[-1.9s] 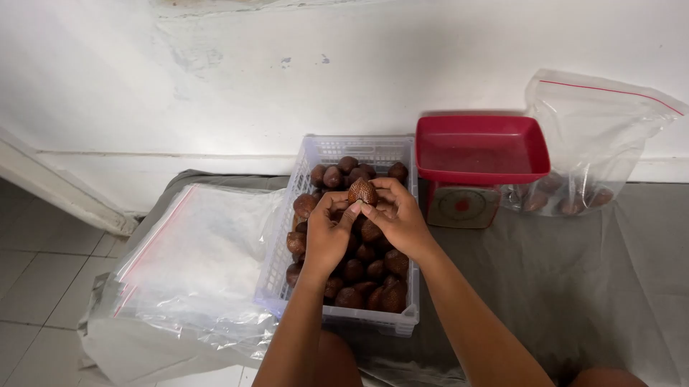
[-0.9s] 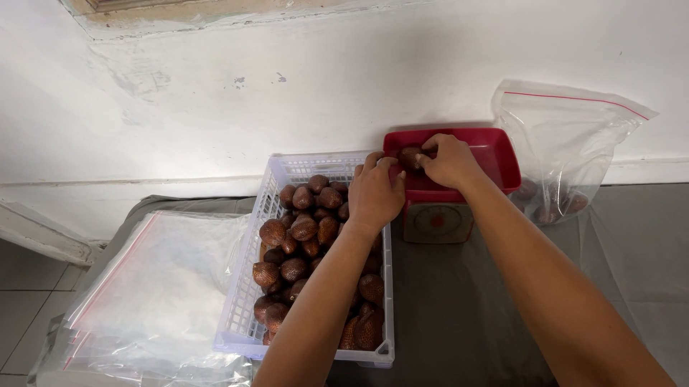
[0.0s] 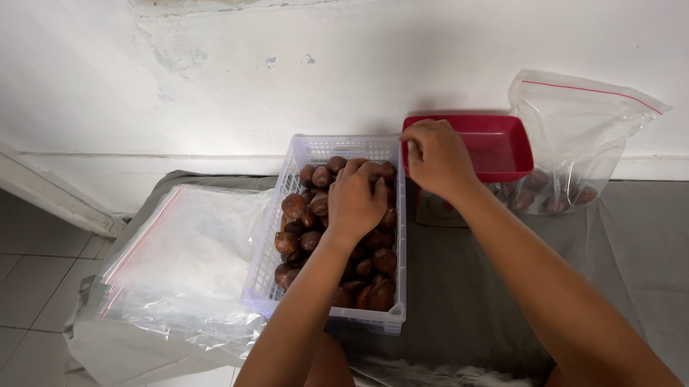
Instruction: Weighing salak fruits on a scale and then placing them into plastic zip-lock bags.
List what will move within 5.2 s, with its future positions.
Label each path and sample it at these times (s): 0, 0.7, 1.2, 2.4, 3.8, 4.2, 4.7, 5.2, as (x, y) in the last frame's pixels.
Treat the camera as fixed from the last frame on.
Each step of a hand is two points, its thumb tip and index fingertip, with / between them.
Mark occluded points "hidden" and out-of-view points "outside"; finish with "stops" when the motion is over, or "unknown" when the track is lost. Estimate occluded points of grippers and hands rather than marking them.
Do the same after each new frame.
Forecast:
brown salak fruit: hidden hidden (347, 229) (344, 227) (434, 155) (427, 161) stops
left hand: (381, 181)/(381, 171) (345, 245)/(344, 231) (341, 220)/(343, 221) (339, 223)/(343, 221) (407, 188)/(418, 163) (403, 189)/(413, 172) (369, 197)/(384, 178) (336, 253)/(344, 255)
right hand: (413, 145)/(402, 141) (370, 237)/(364, 230) (351, 241)/(340, 218) (344, 237)/(339, 216) (439, 151)/(440, 144) (434, 159)/(437, 156) (412, 159)/(406, 152) (352, 257)/(339, 244)

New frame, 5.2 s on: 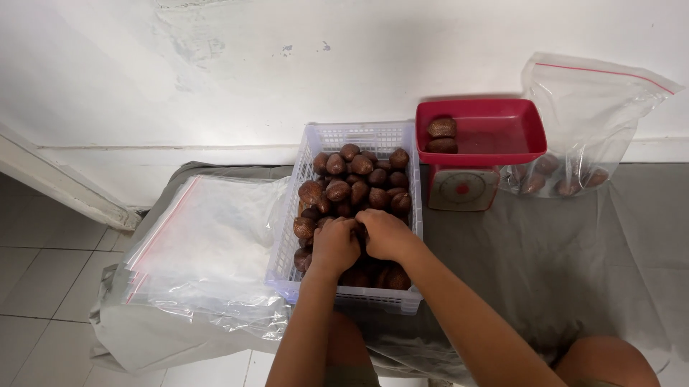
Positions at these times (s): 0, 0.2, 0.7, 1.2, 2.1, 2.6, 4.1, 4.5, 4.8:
brown salak fruit: hidden hidden (359, 239) (356, 206) (352, 202) (353, 199) (468, 129) (469, 126) (472, 125)
left hand: (352, 235)/(360, 236) (342, 237)/(348, 234) (345, 230)/(346, 227) (355, 206)/(357, 203) (347, 204)/(354, 200) (353, 210)/(354, 198) (449, 148)/(450, 134) (448, 150)/(449, 135) (443, 149)/(447, 133)
right hand: (369, 236)/(356, 225) (362, 253)/(355, 231) (361, 252)/(355, 229) (356, 222)/(366, 201) (354, 213)/(357, 192) (363, 204)/(356, 190) (478, 131)/(481, 123) (484, 131)/(484, 116) (486, 136)/(483, 118)

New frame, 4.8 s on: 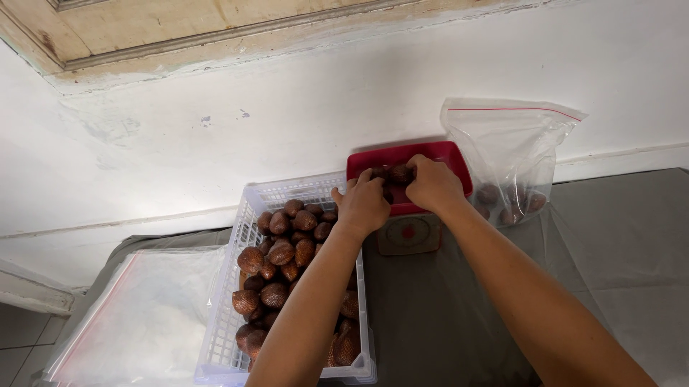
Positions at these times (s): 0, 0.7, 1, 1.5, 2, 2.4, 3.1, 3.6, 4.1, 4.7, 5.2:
left hand: (377, 201)/(381, 183) (306, 280)/(306, 274) (297, 302)/(298, 297) (291, 318)/(295, 316) (279, 278)/(285, 263) (279, 279)/(285, 263) (283, 277)/(284, 267) (269, 274)/(282, 263) (281, 281)/(279, 267) (277, 279)/(290, 279) (295, 287)/(290, 281)
right hand: (416, 185)/(412, 166) (307, 266)/(300, 259) (308, 317)/(303, 297) (303, 329)/(301, 300) (301, 278)/(294, 250) (289, 282)/(283, 259) (289, 279)/(294, 259) (290, 285)/(293, 258) (291, 289)/(289, 258) (301, 279)/(293, 258) (298, 270)/(295, 260)

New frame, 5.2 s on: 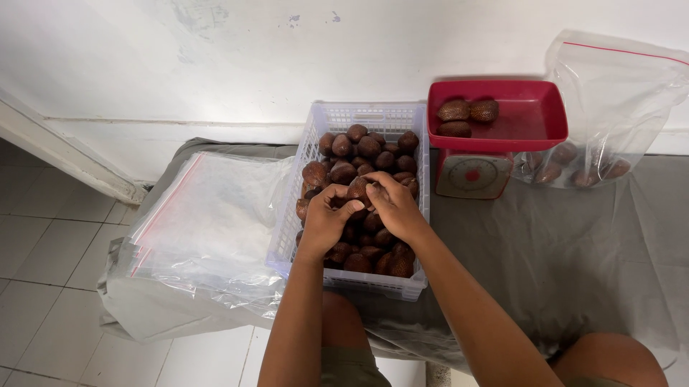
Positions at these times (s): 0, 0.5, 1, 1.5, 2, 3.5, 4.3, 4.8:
brown salak fruit: (361, 191) (361, 192) (444, 138) (496, 115) (486, 123) (489, 127) stops
left hand: (365, 200)/(358, 195) (373, 210)/(361, 198) (441, 152)/(424, 133) (479, 128)/(472, 121) (468, 134)/(464, 128) (350, 217)/(353, 206) (355, 224)/(354, 210) (354, 224)/(357, 212)
right hand: (370, 185)/(364, 178) (368, 194)/(366, 178) (450, 145)/(451, 127) (501, 115)/(504, 104) (494, 122)/(496, 116) (369, 225)/(363, 200) stops

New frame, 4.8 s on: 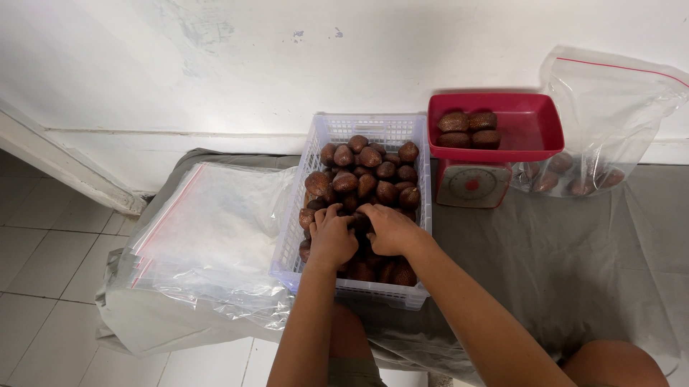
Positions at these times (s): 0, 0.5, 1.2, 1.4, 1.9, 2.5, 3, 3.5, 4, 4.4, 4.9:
brown salak fruit: hidden hidden (362, 214) (362, 214) (365, 210) (368, 201) (364, 197) stops
left hand: (354, 233)/(356, 222) (351, 233)/(357, 226) (346, 243)/(364, 215) (345, 243)/(363, 215) (346, 244)/(364, 219) (348, 233)/(363, 209) (355, 206)/(355, 196) (355, 204)/(357, 195) (352, 203)/(359, 189) (352, 199)/(359, 198) (352, 198)/(358, 197)
right hand: (369, 234)/(360, 210) (372, 241)/(366, 210) (372, 233)/(371, 202) (373, 233)/(373, 201) (374, 231)/(375, 203) (370, 218)/(373, 191) (362, 215)/(371, 192) (362, 223)/(366, 192) (360, 206)/(361, 191) stops

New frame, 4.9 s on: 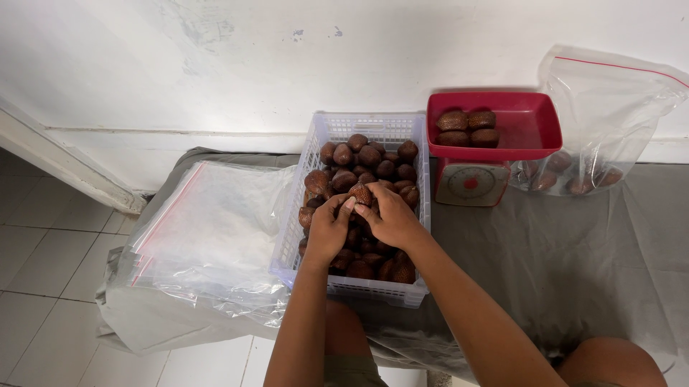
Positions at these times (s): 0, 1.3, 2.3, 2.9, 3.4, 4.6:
brown salak fruit: (361, 195) (357, 196) (360, 195) (432, 156) (514, 108) (505, 117)
left hand: (351, 196)/(358, 195) (352, 202)/(362, 191) (359, 205)/(358, 197) (410, 189)/(404, 164) (497, 149)/(490, 120) (355, 232)/(355, 223)
right hand: (356, 204)/(361, 193) (363, 196)/(364, 190) (364, 201)/(364, 195) (433, 161)/(435, 146) (514, 109)/(531, 100) (366, 218)/(357, 209)

